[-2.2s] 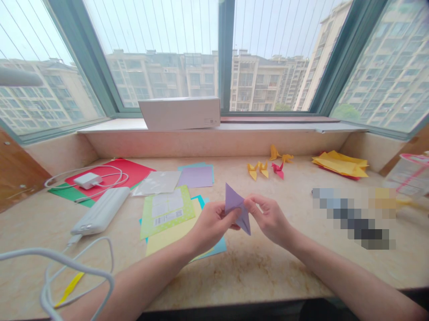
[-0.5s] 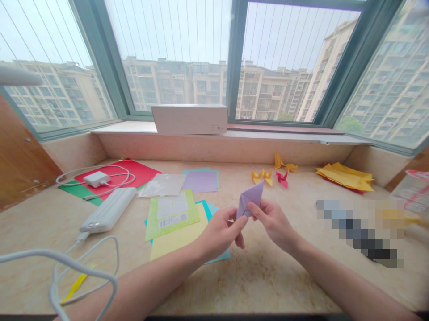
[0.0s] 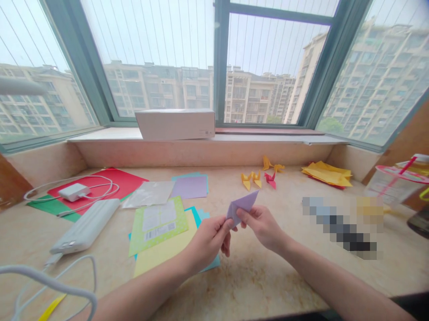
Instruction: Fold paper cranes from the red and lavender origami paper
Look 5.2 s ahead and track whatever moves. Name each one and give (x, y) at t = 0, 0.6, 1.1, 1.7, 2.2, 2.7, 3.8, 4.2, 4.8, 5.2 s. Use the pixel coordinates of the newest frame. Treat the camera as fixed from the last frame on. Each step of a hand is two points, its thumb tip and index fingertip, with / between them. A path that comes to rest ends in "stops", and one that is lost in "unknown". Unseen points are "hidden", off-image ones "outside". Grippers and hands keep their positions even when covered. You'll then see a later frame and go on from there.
partly folded lavender origami paper: (241, 208) (237, 204) (233, 208) (235, 210) (229, 208) stops
left hand: (236, 219)/(235, 235) (235, 216)/(233, 231) (234, 215)/(230, 219) (230, 215)/(234, 218) (225, 205)/(230, 212) (227, 207)/(235, 208) (227, 207)/(236, 212) (227, 208)/(237, 214) (229, 211)/(235, 207) (233, 215)/(237, 205)
right hand: (237, 211)/(239, 224) (239, 208)/(237, 229) (236, 215)/(241, 209) (245, 205)/(238, 203) (246, 216)/(237, 222) (235, 221)/(235, 219) (235, 224)/(232, 221) (237, 222)/(229, 223) (236, 217)/(236, 220) (236, 218)/(237, 223)

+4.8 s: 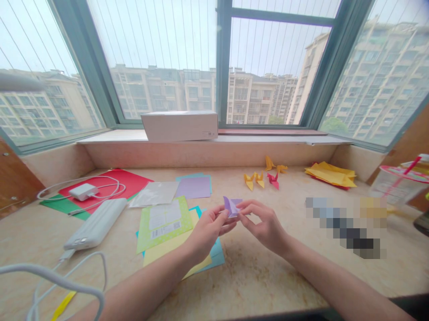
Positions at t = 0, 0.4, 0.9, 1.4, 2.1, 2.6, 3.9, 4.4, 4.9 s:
partly folded lavender origami paper: (232, 208) (234, 207) (230, 217) (226, 217) (228, 219) (231, 221) (231, 217) (234, 221) (236, 220)
left hand: (233, 210)/(239, 207) (237, 214)/(240, 205) (234, 214)/(228, 199) (233, 219)/(220, 198) (238, 221)/(237, 219) (240, 223)/(237, 229) (239, 220)/(237, 207) (236, 227)/(238, 204) (235, 223)/(242, 211)
right hand: (240, 216)/(240, 220) (240, 217)/(241, 222) (243, 218)/(238, 216) (228, 242)/(226, 210) (235, 226)/(227, 210) (242, 222)/(229, 214) (238, 224)/(232, 215) (244, 218)/(230, 215) (244, 216)/(240, 217)

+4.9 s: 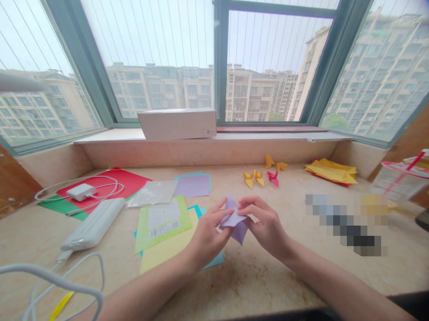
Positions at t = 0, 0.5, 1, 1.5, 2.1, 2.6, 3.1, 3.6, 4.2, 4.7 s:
partly folded lavender origami paper: (235, 219) (234, 217) (234, 219) (226, 220) (231, 243) (241, 248) (229, 210) (244, 221) (246, 230) (236, 222)
left hand: (234, 222)/(241, 210) (232, 214)/(242, 212) (237, 218)/(241, 209) (221, 208)/(227, 207) (243, 231)/(240, 243) (246, 234)/(247, 247) (223, 205)/(236, 203) (231, 212)/(233, 209) (238, 222)/(236, 217) (230, 215)/(223, 207)
right hand: (242, 214)/(239, 216) (242, 214)/(238, 212) (242, 217)/(235, 212) (234, 228)/(224, 212) (235, 231)/(226, 217) (238, 220)/(239, 224) (238, 221)/(238, 199) (244, 216)/(241, 213) (240, 224)/(237, 222) (248, 221)/(235, 221)

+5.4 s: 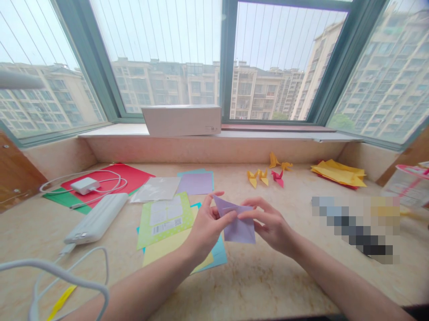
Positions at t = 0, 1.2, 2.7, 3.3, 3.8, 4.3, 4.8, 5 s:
partly folded lavender origami paper: (237, 222) (240, 223) (243, 224) (247, 229) (245, 225) (245, 228) (244, 219) (244, 219)
left hand: (239, 212)/(225, 196) (237, 211)/(243, 220) (237, 208)/(243, 226) (243, 220)/(250, 225) (240, 213)/(246, 220) (241, 216)/(245, 228) (236, 211)/(245, 213) (234, 208)/(245, 216)
right hand: (251, 220)/(239, 221) (244, 214)/(247, 212) (245, 214)/(245, 208) (244, 214)/(244, 211) (249, 214)/(242, 211) (249, 217)/(245, 214) (253, 216)/(242, 210) (255, 217)/(243, 211)

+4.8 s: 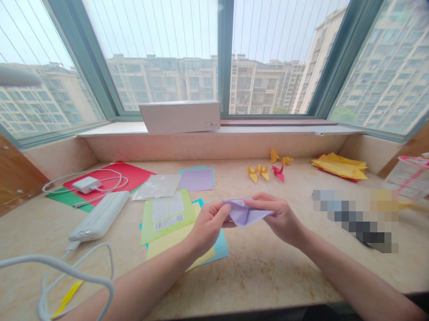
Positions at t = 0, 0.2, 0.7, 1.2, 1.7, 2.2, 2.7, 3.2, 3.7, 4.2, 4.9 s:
partly folded lavender origami paper: (245, 213) (244, 213) (244, 212) (245, 212) (244, 214) (245, 215) (249, 218) (249, 229) (250, 230) (249, 236) (245, 234)
left hand: (236, 206)/(246, 208) (234, 203)/(245, 211) (231, 200)/(245, 211) (236, 203)/(240, 209) (233, 201)/(240, 209) (235, 204)/(235, 205) (236, 209)/(234, 218) (242, 218)/(242, 232) (244, 221)/(240, 237) (245, 223)/(241, 238) (245, 219)/(243, 237)
right hand: (254, 210)/(242, 204) (256, 211)/(243, 205) (254, 212)/(242, 205) (255, 211)/(242, 204) (258, 214)/(244, 207) (259, 214)/(243, 206) (251, 207)/(249, 194) (248, 215)/(243, 202) (249, 214)/(243, 206) (248, 212)/(245, 219) (248, 213)/(245, 217)

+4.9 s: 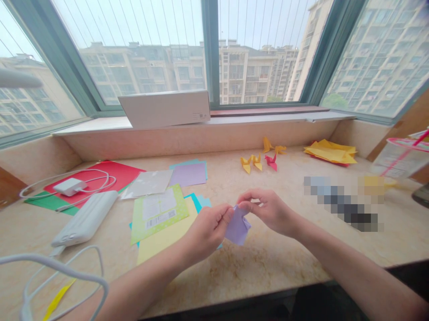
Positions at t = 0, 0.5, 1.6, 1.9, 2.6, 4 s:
partly folded lavender origami paper: (237, 226) (237, 223) (235, 224) (236, 224) (240, 217) (237, 203)
left hand: (236, 212)/(235, 229) (234, 213)/(234, 209) (233, 212)/(233, 212) (234, 211)/(233, 214) (231, 211)/(235, 210) (236, 205)/(232, 207)
right hand: (239, 205)/(237, 210) (237, 204)/(236, 209) (237, 205)/(236, 212) (237, 204)/(236, 212) (240, 202)/(239, 206) (246, 202)/(251, 201)

